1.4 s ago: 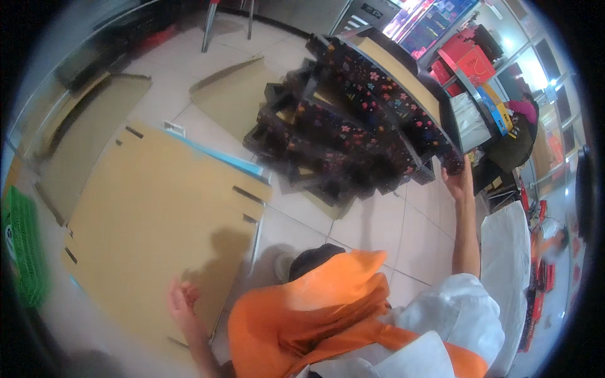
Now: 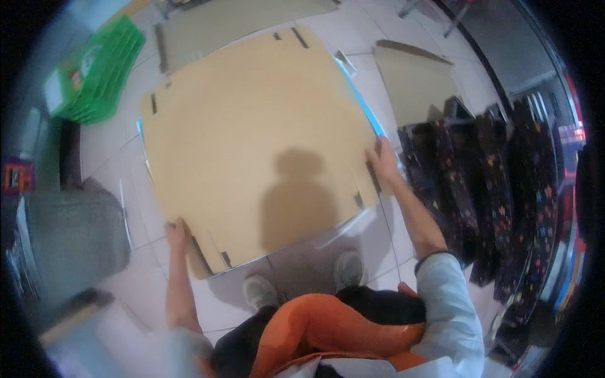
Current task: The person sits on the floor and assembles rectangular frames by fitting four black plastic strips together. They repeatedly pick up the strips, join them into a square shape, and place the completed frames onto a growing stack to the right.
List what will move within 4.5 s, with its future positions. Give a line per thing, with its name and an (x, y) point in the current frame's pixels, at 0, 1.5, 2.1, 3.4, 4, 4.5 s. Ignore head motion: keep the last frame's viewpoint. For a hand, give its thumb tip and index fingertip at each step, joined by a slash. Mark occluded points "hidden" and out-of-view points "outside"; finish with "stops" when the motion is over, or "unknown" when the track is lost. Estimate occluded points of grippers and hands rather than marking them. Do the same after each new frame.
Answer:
foldable cardboard tray with black floral sides: (265, 146) (280, 182) (278, 182) (270, 210) (274, 204) (280, 192)
left hand: (185, 218)/(182, 220) (204, 253)/(193, 240) (215, 231)/(205, 227) (208, 277)/(224, 262) (231, 267)/(233, 259) (298, 249)/(317, 240)
right hand: (376, 154)/(384, 145) (382, 199)/(386, 181) (358, 200)/(367, 183) (405, 235)/(387, 219) (388, 229)/(382, 223) (351, 227)/(345, 221)

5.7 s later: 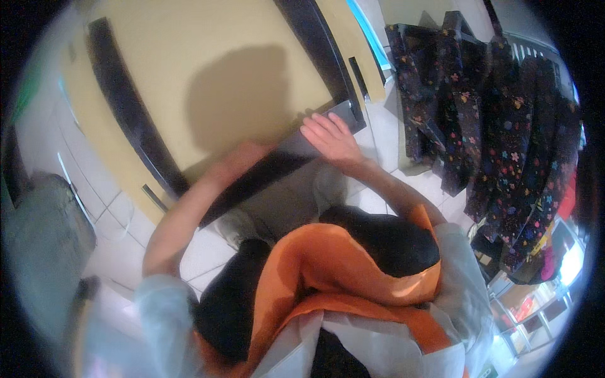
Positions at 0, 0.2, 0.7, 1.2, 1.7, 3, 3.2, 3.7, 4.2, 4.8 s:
foldable cardboard tray with black floral sides: (222, 66) (222, 62) (220, 85) (224, 71) (212, 68) (237, 105) (237, 108) (234, 110) (236, 113) (235, 117)
left hand: (271, 150)/(280, 138) (255, 135)/(262, 128) (247, 199)/(233, 164) (244, 199)/(242, 177) (216, 204)/(201, 191) (139, 86)/(132, 77) (136, 86)/(127, 77) (130, 82)/(133, 82) (134, 81)/(131, 91) (132, 84)/(118, 87)
right hand: (322, 145)/(305, 130) (319, 142)/(304, 125) (323, 140)/(311, 125) (317, 142)/(313, 131) (337, 129)/(331, 122) (300, 14)/outside (306, 12)/outside (287, 5)/(287, 11) (292, 8)/outside (292, 5)/outside

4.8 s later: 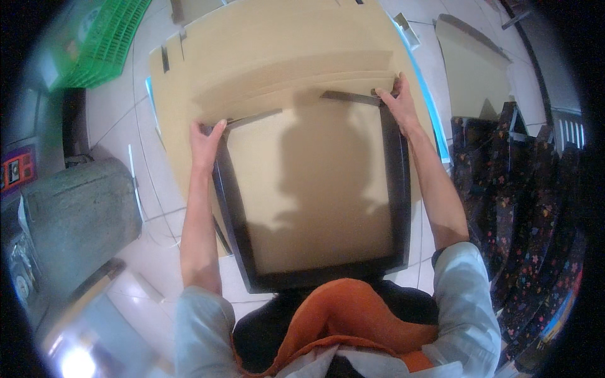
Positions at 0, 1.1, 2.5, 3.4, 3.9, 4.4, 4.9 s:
foldable cardboard tray with black floral sides: (310, 184) (314, 195) (321, 192) (326, 188) (355, 84) (319, 185) (319, 184)
left hand: (223, 122)/(208, 118) (248, 146)/(250, 115) (231, 130)/(230, 125) (265, 263)/(251, 246) (211, 229)/(214, 219) (244, 256)/(242, 251) (249, 261)/(248, 256)
right hand: (376, 90)/(396, 75) (369, 123)/(360, 95) (389, 107)/(384, 98) (396, 253)/(406, 236) (438, 257)/(458, 227) (416, 196)/(436, 168) (403, 107)/(404, 93)

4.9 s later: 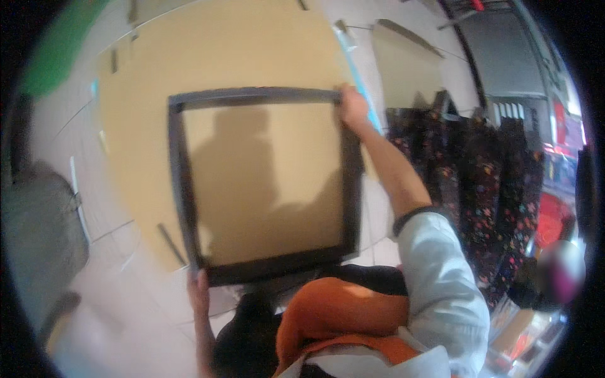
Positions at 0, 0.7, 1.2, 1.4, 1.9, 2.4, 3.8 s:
foldable cardboard tray with black floral sides: (265, 180) (273, 167) (516, 108) (571, 212) (540, 217) stops
brown cardboard tray blank: (243, 96) (243, 96) (243, 96) (243, 96) (243, 96) (235, 103) (248, 138)
left hand: (202, 269)/(199, 264) (188, 241)/(183, 237) (105, 240)/(142, 119) (258, 201)/(276, 148) (282, 218)/(288, 198) (147, 197)/(132, 195) (177, 210)/(159, 199)
right hand: (343, 102)/(344, 89) (347, 233)/(358, 213) (524, 288)/(522, 266) (531, 306)/(524, 292) (493, 303)/(487, 292) (370, 129)/(383, 116) (351, 167)/(361, 147)

